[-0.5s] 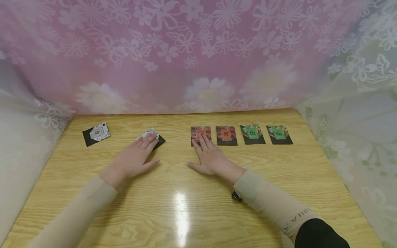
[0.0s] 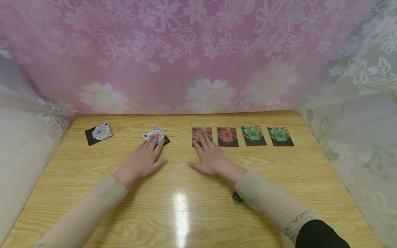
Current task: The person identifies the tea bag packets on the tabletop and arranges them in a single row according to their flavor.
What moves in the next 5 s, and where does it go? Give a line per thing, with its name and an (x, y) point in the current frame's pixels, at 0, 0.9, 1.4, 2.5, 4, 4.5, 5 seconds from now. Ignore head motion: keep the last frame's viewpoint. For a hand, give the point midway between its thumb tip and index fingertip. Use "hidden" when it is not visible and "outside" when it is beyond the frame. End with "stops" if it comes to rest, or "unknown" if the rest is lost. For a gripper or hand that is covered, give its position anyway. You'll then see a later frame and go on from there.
white and black tea bag packet: (156, 138) (163, 138) (166, 137) hidden (175, 137) stops
left hand: (170, 149) (176, 146) (179, 148) unknown

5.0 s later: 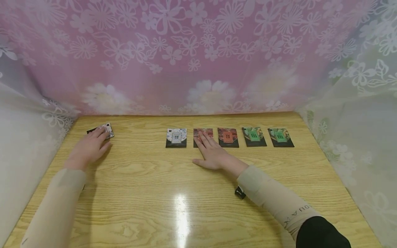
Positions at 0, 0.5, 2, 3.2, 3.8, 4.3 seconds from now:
white and black tea bag packet: (100, 134) (100, 134) (139, 139) (140, 138) (142, 137) (144, 138)
left hand: (117, 138) (118, 138) (157, 141) (151, 147) (157, 142) (161, 140)

